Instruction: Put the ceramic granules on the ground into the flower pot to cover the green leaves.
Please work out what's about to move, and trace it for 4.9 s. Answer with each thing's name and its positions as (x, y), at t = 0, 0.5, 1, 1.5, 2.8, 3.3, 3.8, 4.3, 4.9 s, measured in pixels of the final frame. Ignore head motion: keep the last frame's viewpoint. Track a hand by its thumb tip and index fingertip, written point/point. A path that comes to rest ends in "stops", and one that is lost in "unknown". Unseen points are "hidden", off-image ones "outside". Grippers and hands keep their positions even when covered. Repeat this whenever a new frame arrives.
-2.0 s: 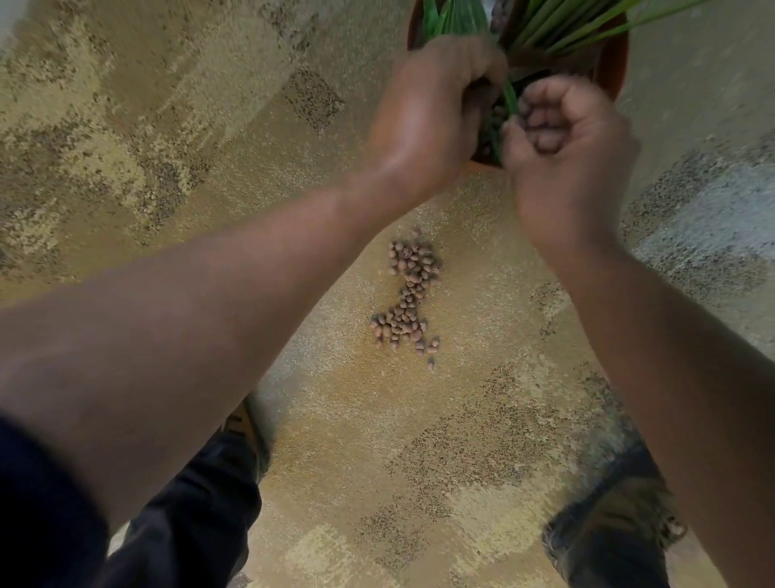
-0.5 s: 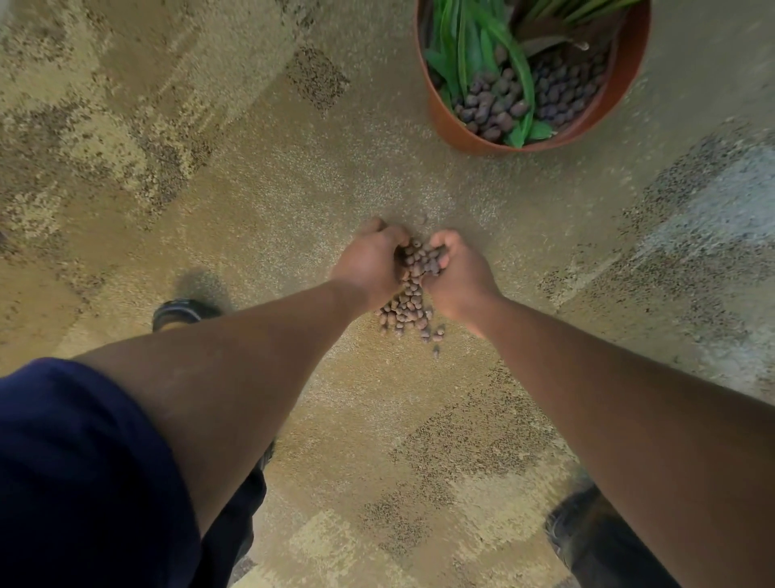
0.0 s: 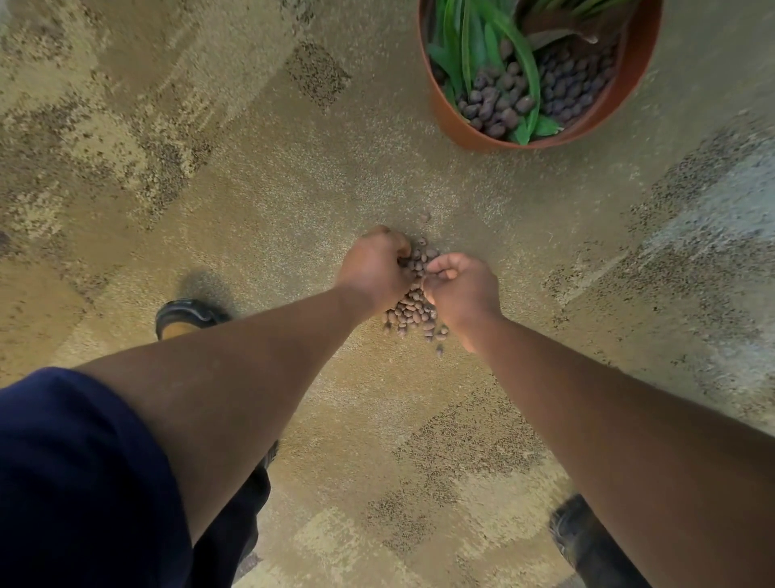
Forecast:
brown ceramic granules: (419, 285) (426, 289) (427, 286) (428, 286) (418, 302) (427, 295) stops
left hand: (404, 269)/(409, 257) (412, 275)/(415, 274) (414, 280)/(417, 271) (447, 213)/(445, 211) (441, 196)/(450, 186) (405, 331)/(418, 286) (408, 309)/(415, 301) (441, 215)/(452, 206) (498, 88)/(517, 68)
right hand: (432, 280)/(427, 271) (466, 285)/(454, 290) (458, 295)/(450, 289) (455, 292)/(452, 299) (473, 229)/(480, 234) (437, 340)/(447, 318) (421, 318)/(422, 305) (468, 242)/(472, 233) (531, 102)/(531, 74)

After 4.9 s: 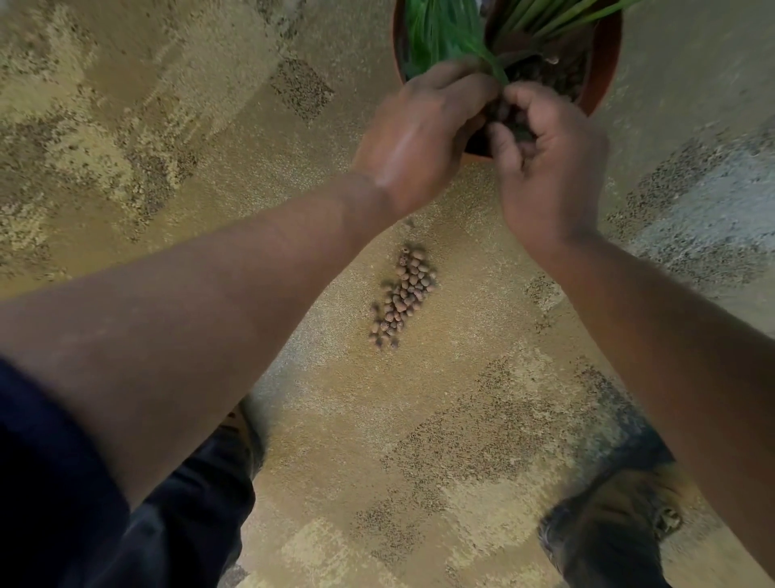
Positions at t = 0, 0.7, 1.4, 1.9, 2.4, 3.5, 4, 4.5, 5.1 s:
brown ceramic granules: (404, 295) (404, 295) (401, 301) (401, 304) (397, 307) (397, 307) (396, 309) (403, 312) (402, 314)
left hand: (469, 103)/(487, 85) (406, 269)/(426, 223) (384, 286)/(401, 280) (378, 278)/(393, 284) (425, 190)/(435, 184) (395, 266)/(397, 235) (383, 316)/(391, 290) (384, 320)/(395, 298) (370, 299)/(386, 304)
right hand: (502, 117)/(501, 91) (436, 272)/(426, 250) (433, 301)/(425, 286) (436, 312)/(433, 310) (460, 199)/(462, 184) (436, 260)/(423, 234) (410, 298)/(413, 287) (424, 311)/(421, 299) (432, 318)/(427, 314)

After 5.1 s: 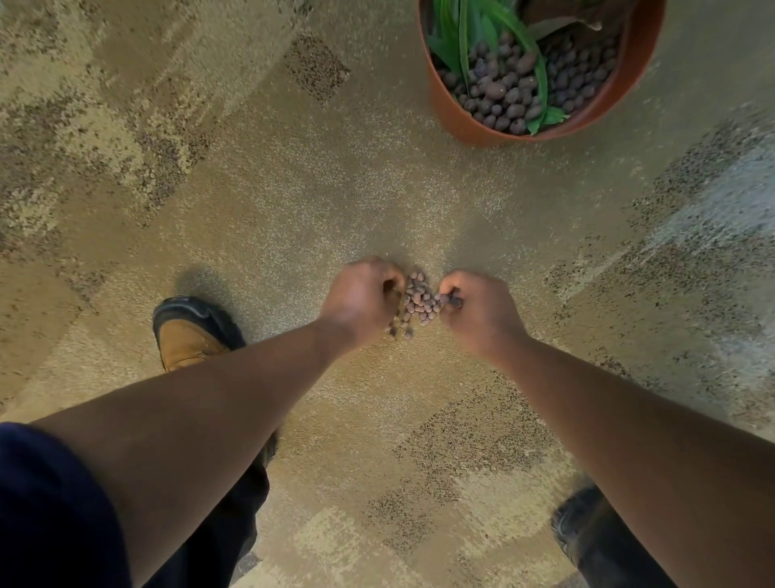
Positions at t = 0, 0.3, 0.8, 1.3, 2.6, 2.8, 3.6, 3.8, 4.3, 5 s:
left hand: (386, 287)/(402, 293) (415, 236)/(433, 228) (461, 80)/(480, 66) (475, 77)/(488, 54) (406, 310)/(419, 285) (404, 309)/(416, 283) (419, 245)/(427, 245) (459, 133)/(461, 130) (479, 100)/(482, 86) (410, 333)/(407, 279)
right hand: (448, 307)/(444, 302) (439, 288)/(439, 272) (490, 116)/(503, 90) (506, 94)/(513, 77) (427, 317)/(427, 313) (435, 312)/(433, 308) (469, 258)/(469, 239) (512, 143)/(523, 116) (506, 108)/(516, 80) (423, 306)/(421, 254)

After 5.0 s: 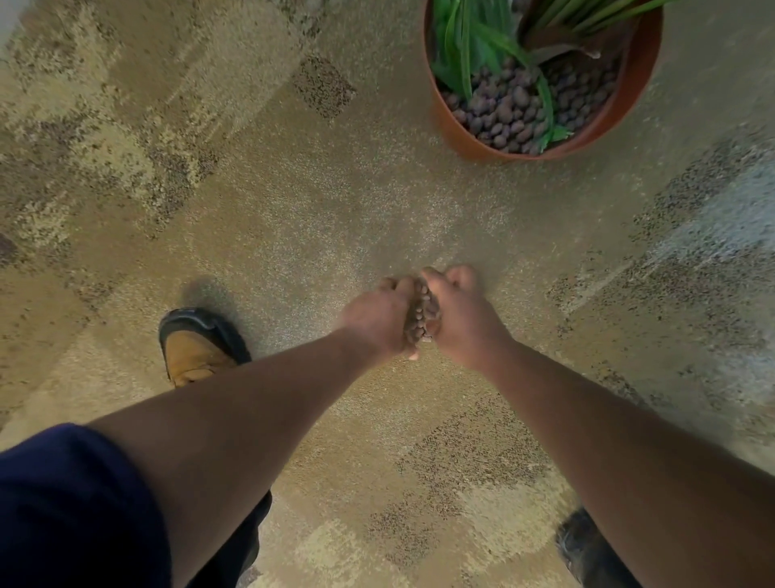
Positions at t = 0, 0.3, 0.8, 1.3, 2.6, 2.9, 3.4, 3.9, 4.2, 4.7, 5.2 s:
brown ceramic granules: (421, 314) (418, 327) (421, 331) (425, 327) (418, 329) stops
left hand: (413, 346)/(411, 292) (404, 321)/(409, 321) (394, 329)/(416, 327) (402, 289)/(425, 286) (398, 280)/(409, 258) (394, 358)/(396, 327) (400, 337)/(408, 331) (391, 324)/(410, 319) (437, 243)/(442, 245) (472, 119)/(476, 109) (428, 318)/(423, 276)
right hand: (426, 319)/(424, 267) (429, 320)/(425, 309) (435, 341)/(431, 331) (443, 318)/(443, 314) (441, 292)/(444, 262) (418, 365)/(428, 318) (425, 342)/(427, 333) (440, 346)/(437, 333) (466, 301)/(469, 304) (526, 132)/(542, 103) (463, 306)/(471, 277)

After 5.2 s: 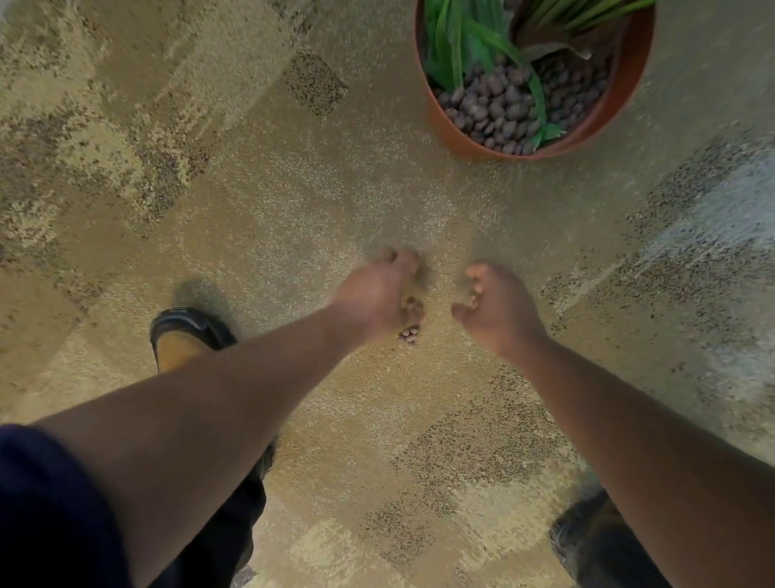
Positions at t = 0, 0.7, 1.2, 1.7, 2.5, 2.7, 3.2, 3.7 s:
brown ceramic granules: (411, 323) (418, 312) (483, 172) (407, 331) (409, 336) (420, 316) (502, 105) (500, 77)
left hand: (421, 317)/(417, 275) (418, 311)/(428, 307) (482, 177)/(495, 159) (431, 137)/(452, 108) (403, 334)/(413, 332) (417, 307)/(423, 304) (469, 108)/(496, 104) (460, 148)/(486, 133)
right hand: (457, 305)/(464, 276) (426, 318)/(423, 305) (494, 185)/(503, 162) (500, 156)/(501, 132) (413, 342)/(409, 331) (429, 319)/(424, 306) (509, 128)/(512, 95) (510, 138)/(517, 96)

